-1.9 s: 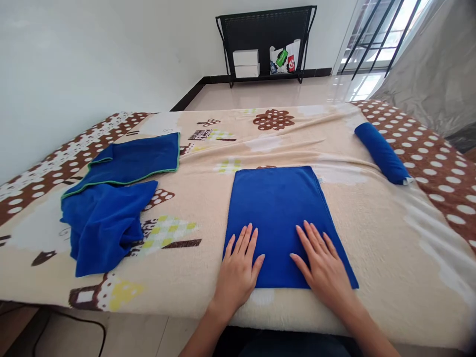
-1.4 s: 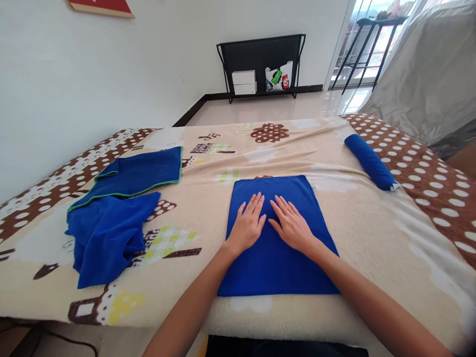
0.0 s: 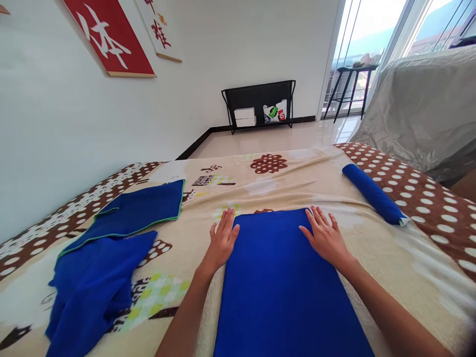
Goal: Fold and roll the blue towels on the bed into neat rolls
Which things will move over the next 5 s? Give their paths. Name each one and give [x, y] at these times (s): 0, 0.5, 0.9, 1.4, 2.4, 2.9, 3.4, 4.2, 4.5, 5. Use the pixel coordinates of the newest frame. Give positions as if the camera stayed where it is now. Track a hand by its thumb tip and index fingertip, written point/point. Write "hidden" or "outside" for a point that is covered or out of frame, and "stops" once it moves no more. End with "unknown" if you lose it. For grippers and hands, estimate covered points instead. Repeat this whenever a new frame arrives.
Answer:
left hand: [241, 225]/[240, 208] [247, 230]/[245, 216] [247, 238]/[246, 222] [228, 353]/[245, 329] outside outside [215, 352]/[219, 344] [231, 356]/[229, 354] [278, 356]/[289, 348] outside/[228, 353]
right hand: [299, 225]/[303, 209] [300, 225]/[299, 210] [303, 234]/[299, 216] outside/[339, 329] outside/[363, 348] outside [369, 343]/[369, 334] outside/[359, 335] outside/[297, 342] unknown

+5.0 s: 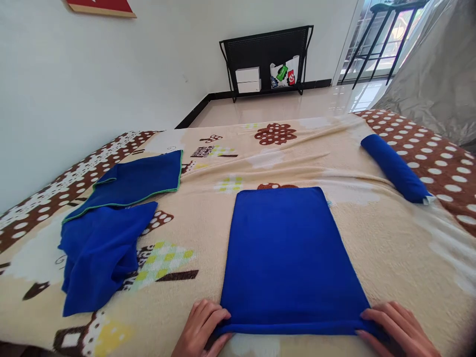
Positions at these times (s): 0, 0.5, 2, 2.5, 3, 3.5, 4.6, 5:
blue towel: [289, 259] [289, 257] [290, 259] [287, 255] [289, 255] [289, 261] [289, 269] [289, 269]
left hand: [226, 325]/[230, 318] [219, 321]/[222, 322] [246, 347]/[260, 325] [243, 332]/[251, 300] [218, 324]/[230, 313] [209, 338]/[219, 328] [234, 335]/[257, 317] [242, 322]/[248, 298]

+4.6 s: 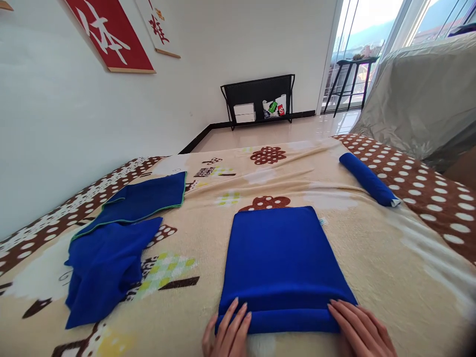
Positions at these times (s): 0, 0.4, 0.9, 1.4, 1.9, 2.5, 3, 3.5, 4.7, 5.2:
left hand: [233, 332]/[254, 315] [240, 322]/[245, 297] [261, 312]/[265, 287] [262, 315]/[273, 289] [224, 311]/[228, 287] [223, 328]/[224, 316] [221, 325]/[223, 323] [271, 330]/[287, 306] [277, 294]/[279, 267] [221, 319]/[228, 301]
right hand: [344, 331]/[327, 310] [337, 322]/[330, 293] [306, 312]/[302, 283] [297, 305]/[286, 281] [336, 314]/[335, 280] [357, 325]/[351, 302] [363, 328]/[360, 317] [306, 331]/[289, 304] [291, 290]/[284, 266] [358, 319]/[346, 294]

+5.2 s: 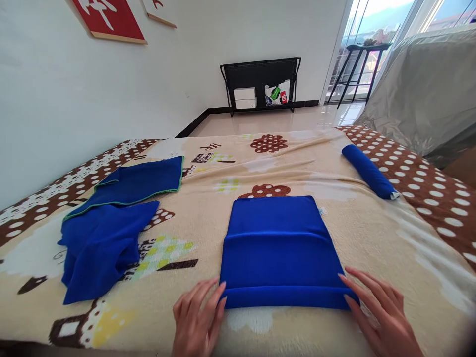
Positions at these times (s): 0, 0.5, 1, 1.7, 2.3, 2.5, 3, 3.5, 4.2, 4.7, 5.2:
blue towel: [280, 253] [280, 249] [282, 267] [280, 262] [279, 261] [281, 262] [280, 261] stops
left hand: [220, 298]/[227, 282] [219, 301]/[232, 288] [206, 323]/[218, 304] [254, 304]/[257, 278] [238, 292]/[239, 267] [264, 300]/[275, 276] [238, 286]/[247, 268] [240, 273]/[240, 256] [250, 272]/[254, 254] [240, 263]/[242, 247] [252, 258]/[249, 238]
right hand: [351, 300]/[342, 278] [347, 304]/[339, 286] [364, 326]/[354, 306] [320, 309]/[314, 280] [319, 293]/[319, 264] [305, 297]/[295, 275] [320, 281]/[320, 257] [320, 265]/[323, 244] [312, 269]/[309, 248] [322, 258]/[323, 238] [307, 253]/[306, 233]

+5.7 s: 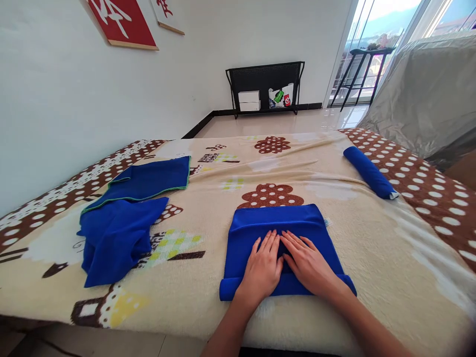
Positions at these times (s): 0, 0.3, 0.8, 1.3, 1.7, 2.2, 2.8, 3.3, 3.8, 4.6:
left hand: [283, 256]/[283, 236] [243, 247]/[239, 233] [252, 240]/[252, 224] [263, 236]/[268, 220] [261, 230]/[267, 215] [258, 218]/[260, 205] [239, 206]/[239, 206] [259, 213]/[265, 201] [260, 218]/[264, 204] [235, 313]/[256, 286]
right hand: [287, 255]/[279, 238] [317, 240]/[321, 223] [304, 240]/[302, 221] [294, 236]/[287, 219] [286, 232]/[279, 216] [300, 214]/[296, 203] [312, 200]/[315, 203] [292, 213]/[286, 198] [298, 218]/[293, 200] [349, 310]/[332, 285]

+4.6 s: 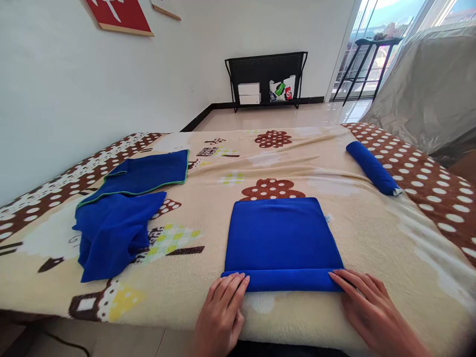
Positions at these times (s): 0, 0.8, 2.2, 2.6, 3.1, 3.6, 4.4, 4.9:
blue towel: [281, 246] [283, 259] [282, 252] stops
left hand: [234, 310]/[256, 283] [227, 299]/[242, 295] [251, 274]/[260, 253] [251, 256]/[247, 237] [257, 241]/[252, 223] [278, 242]/[280, 223] [252, 228]/[260, 214] [269, 228]/[277, 217]
right hand: [350, 306]/[333, 282] [355, 301]/[343, 285] [303, 279]/[298, 259] [318, 256]/[317, 235] [299, 240]/[299, 221] [283, 247]/[276, 227] [303, 231]/[297, 214] [290, 233]/[280, 216]

